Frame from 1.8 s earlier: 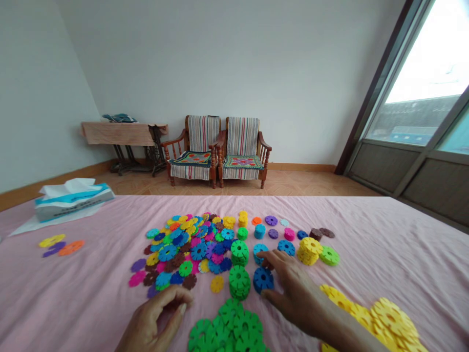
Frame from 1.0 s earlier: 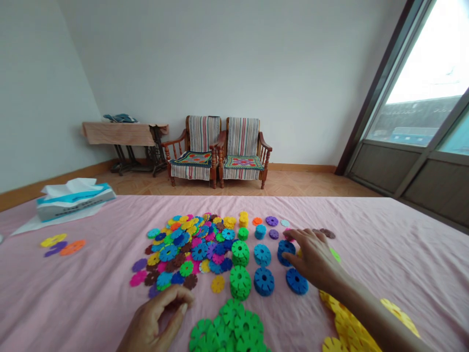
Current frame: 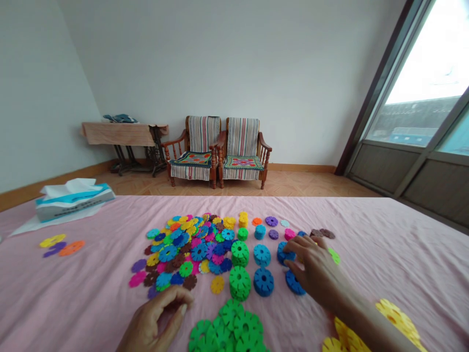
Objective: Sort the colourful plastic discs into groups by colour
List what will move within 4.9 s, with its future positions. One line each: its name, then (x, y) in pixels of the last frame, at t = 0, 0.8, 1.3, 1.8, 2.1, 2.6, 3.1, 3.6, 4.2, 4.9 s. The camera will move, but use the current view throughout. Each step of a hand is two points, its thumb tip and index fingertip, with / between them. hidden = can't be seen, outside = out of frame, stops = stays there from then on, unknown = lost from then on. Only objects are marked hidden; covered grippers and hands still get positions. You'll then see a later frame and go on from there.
blue plastic disc: (286, 249) (293, 248) (265, 277) (265, 279) (265, 279) (265, 279) hidden hidden hidden hidden
blue plastic disc: hidden hidden (286, 249) (286, 249) (286, 250) (299, 228) (269, 268) (264, 277) hidden hidden
right hand: (289, 259)/(284, 257) (295, 241)/(293, 244) (270, 268)/(268, 275) (293, 241)/(291, 236) (285, 253)/(283, 239) (296, 232)/(298, 218) (273, 279)/(265, 251) (271, 298)/(261, 258) (274, 291)/(264, 255) (297, 289)/(289, 266)

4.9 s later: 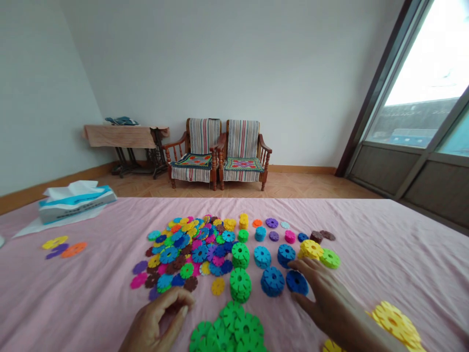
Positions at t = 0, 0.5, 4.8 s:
short stack of dark blue discs: (297, 283) (301, 285) (274, 304)
left hand: (191, 307)/(193, 313) (191, 307)/(193, 315) (232, 291)/(239, 292)
right hand: (299, 291)/(290, 267) (298, 293)/(288, 274) (278, 299)/(277, 265)

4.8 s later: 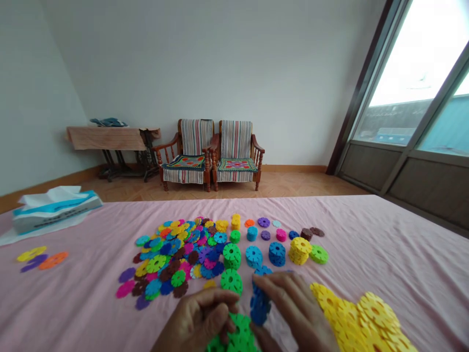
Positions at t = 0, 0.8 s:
left hand: (220, 293)/(228, 294) (177, 249)/(181, 254)
right hand: (266, 298)/(264, 265) (267, 286)/(258, 267)

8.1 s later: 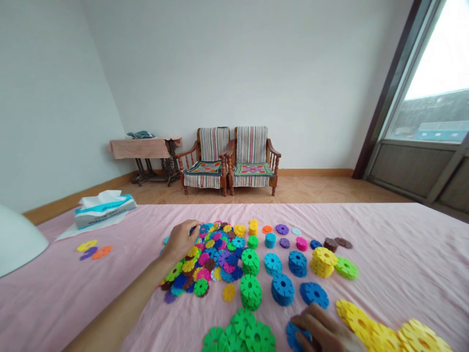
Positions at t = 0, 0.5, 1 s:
blue plastic disc: hidden (263, 281) (277, 309)
left hand: (201, 227)/(205, 229) (260, 279)/(257, 276) (281, 312)/(282, 302)

